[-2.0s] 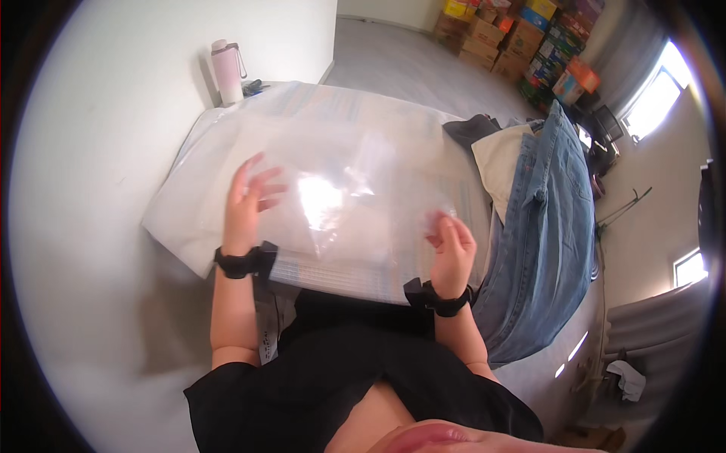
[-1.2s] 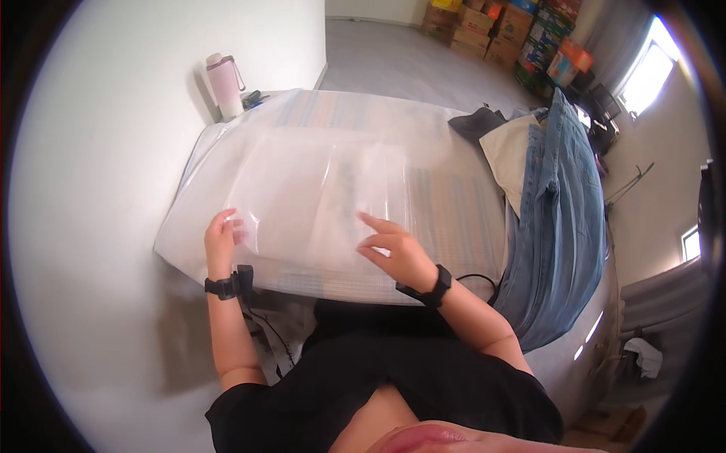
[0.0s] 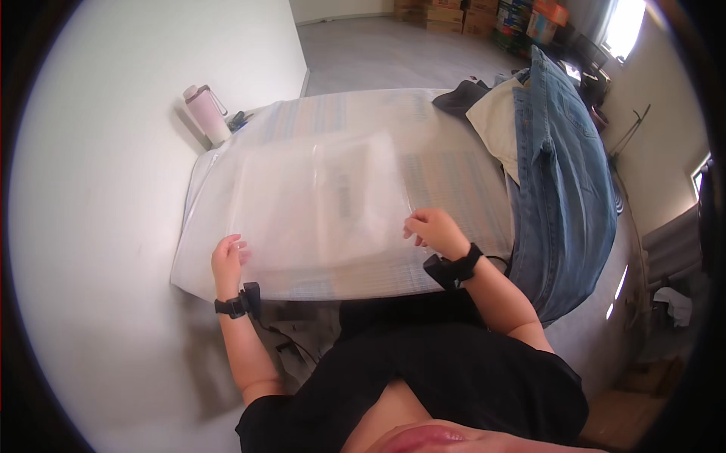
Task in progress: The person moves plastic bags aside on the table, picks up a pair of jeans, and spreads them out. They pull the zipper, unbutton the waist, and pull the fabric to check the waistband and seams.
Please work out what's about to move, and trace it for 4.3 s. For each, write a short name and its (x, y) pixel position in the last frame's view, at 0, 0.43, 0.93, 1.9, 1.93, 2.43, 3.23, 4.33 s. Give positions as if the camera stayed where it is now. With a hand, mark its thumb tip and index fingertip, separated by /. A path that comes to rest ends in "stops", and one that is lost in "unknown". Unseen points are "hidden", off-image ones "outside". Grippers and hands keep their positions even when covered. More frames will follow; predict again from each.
stack of clear plastic bags: (320, 202) (323, 200) (326, 198) (333, 136) (333, 139) (341, 141) (345, 164) (354, 214)
left hand: (237, 240)/(240, 231) (233, 218)/(229, 212) (257, 213)/(246, 214) (242, 190)/(232, 166) (245, 192)/(233, 167) (257, 205)/(247, 188) (264, 213)/(262, 202) (292, 242)/(305, 236)
right hand: (411, 219)/(410, 225) (441, 159)/(435, 164) (399, 172)/(404, 177) (445, 136)/(437, 128) (446, 137)/(439, 128) (459, 147)/(454, 135) (449, 162)/(442, 151) (393, 272)/(374, 235)

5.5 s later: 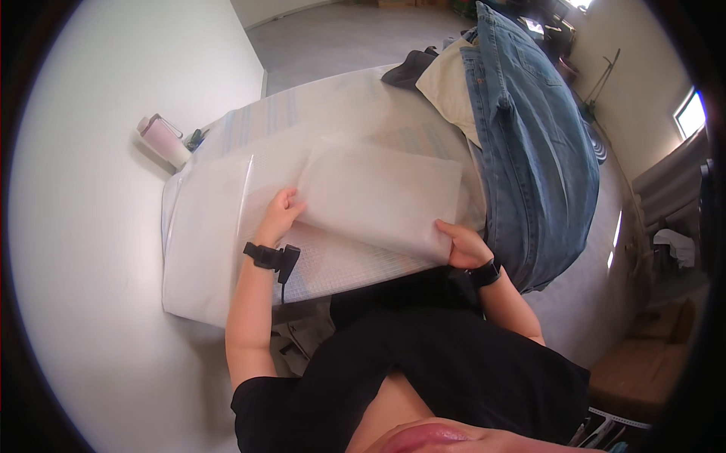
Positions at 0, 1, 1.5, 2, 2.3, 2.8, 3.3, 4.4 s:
stack of clear plastic bags: (378, 197) (388, 210) (371, 202) (360, 180) (302, 88) (283, 122) (273, 121) (273, 121)
left hand: (307, 199)/(300, 186) (315, 207)/(318, 200) (278, 201)/(298, 196) (330, 176)/(329, 168) (272, 94)/(272, 86) (259, 128)/(266, 130) (271, 227)/(282, 233) (199, 258)/(197, 256)
right hand: (440, 217)/(426, 219) (460, 240)/(466, 228) (441, 222)/(442, 203) (445, 211)/(438, 209) (458, 210)/(449, 211) (458, 217)/(450, 215) (476, 218)/(473, 205) (463, 244)/(461, 226)

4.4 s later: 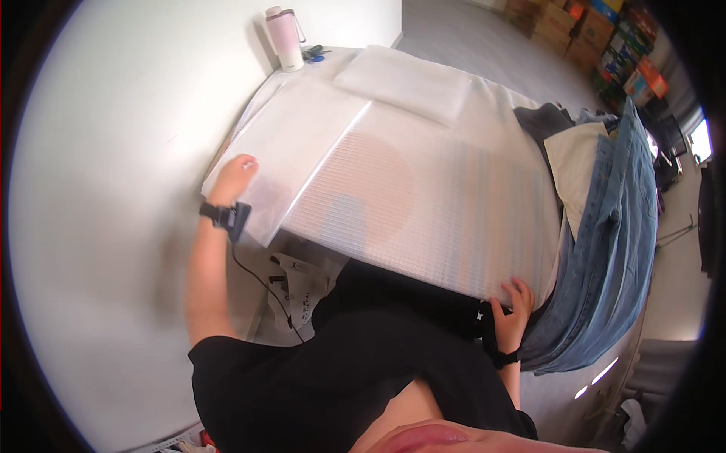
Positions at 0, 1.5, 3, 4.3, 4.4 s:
stack of large frosted plastic bags: (286, 156) (266, 157) (282, 147) stops
left hand: (257, 161)/(256, 158) (215, 132)/(215, 134) (376, 253)/(396, 242) (343, 228)/(341, 200) (344, 231)/(343, 204)
right hand: (498, 298)/(508, 281) (465, 296)/(470, 292) (549, 340)/(547, 330) (493, 300)/(501, 283) (490, 291)/(500, 272)

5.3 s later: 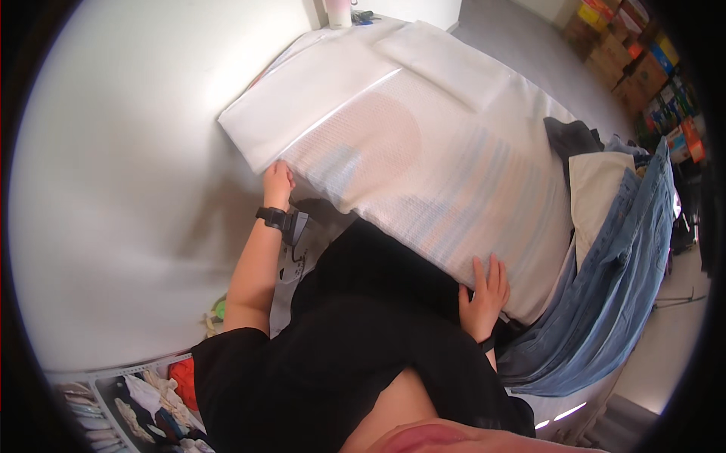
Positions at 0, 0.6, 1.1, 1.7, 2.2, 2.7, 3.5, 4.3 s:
left hand: (286, 156)/(294, 165) (288, 157)/(295, 159) (319, 232)/(323, 234) (363, 224)/(360, 224) (368, 267)/(372, 273) (332, 206)/(324, 202) (376, 268)/(375, 267) (380, 212)/(394, 205)
right hand: (470, 284)/(481, 257) (485, 293)/(489, 278) (484, 314)/(482, 304) (474, 274)/(482, 267) (380, 335)/(370, 331) (450, 273)/(473, 259) (418, 283)/(416, 280) (545, 326)/(551, 309)

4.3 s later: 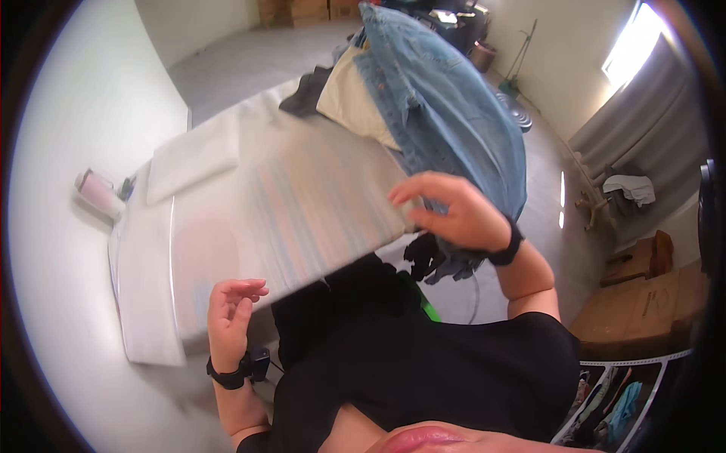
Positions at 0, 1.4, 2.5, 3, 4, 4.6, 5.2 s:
light blue cuffed jeans: (448, 113) (321, 62) (297, 199) (301, 191) (259, 212) (265, 217) (220, 242)
left hand: (251, 294)/(251, 281) (266, 250)/(248, 207) (278, 208)/(283, 196) (245, 217)/(218, 199) (216, 231)/(222, 229) (216, 201)/(223, 192) (142, 268)/(137, 258)

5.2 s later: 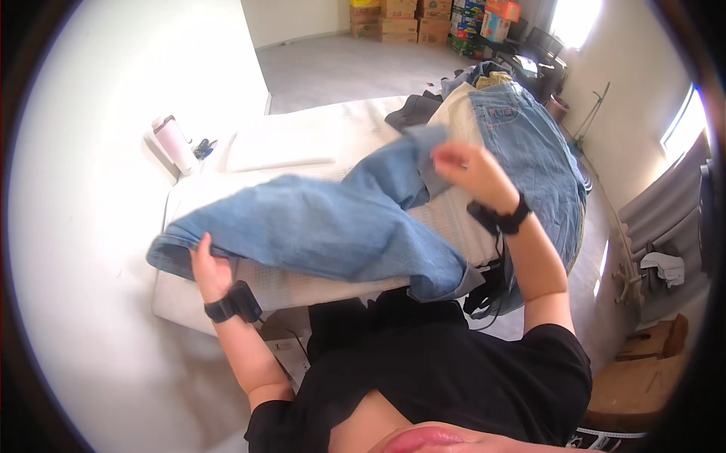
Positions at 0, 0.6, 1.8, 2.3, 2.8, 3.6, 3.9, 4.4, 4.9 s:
light blue cuffed jeans: (318, 226) (319, 239) (305, 203) (326, 235) (327, 242) (335, 239) (344, 238) (320, 239) (326, 237)
left hand: (206, 230)/(202, 219) (219, 262)/(223, 252) (201, 257)/(212, 243) (312, 298)/(322, 294) (275, 362)/(280, 371) (243, 342)/(237, 365) (217, 185)/(218, 188) (237, 197)/(229, 190) (229, 199)/(227, 191)
right hand: (444, 168)/(441, 152) (446, 243)/(446, 249) (469, 94)/(460, 99) (548, 135)/(534, 125) (433, 207)/(421, 203) (424, 209)/(410, 203) (420, 212)/(408, 206) (397, 127)/(384, 123) (363, 97)/(363, 105)

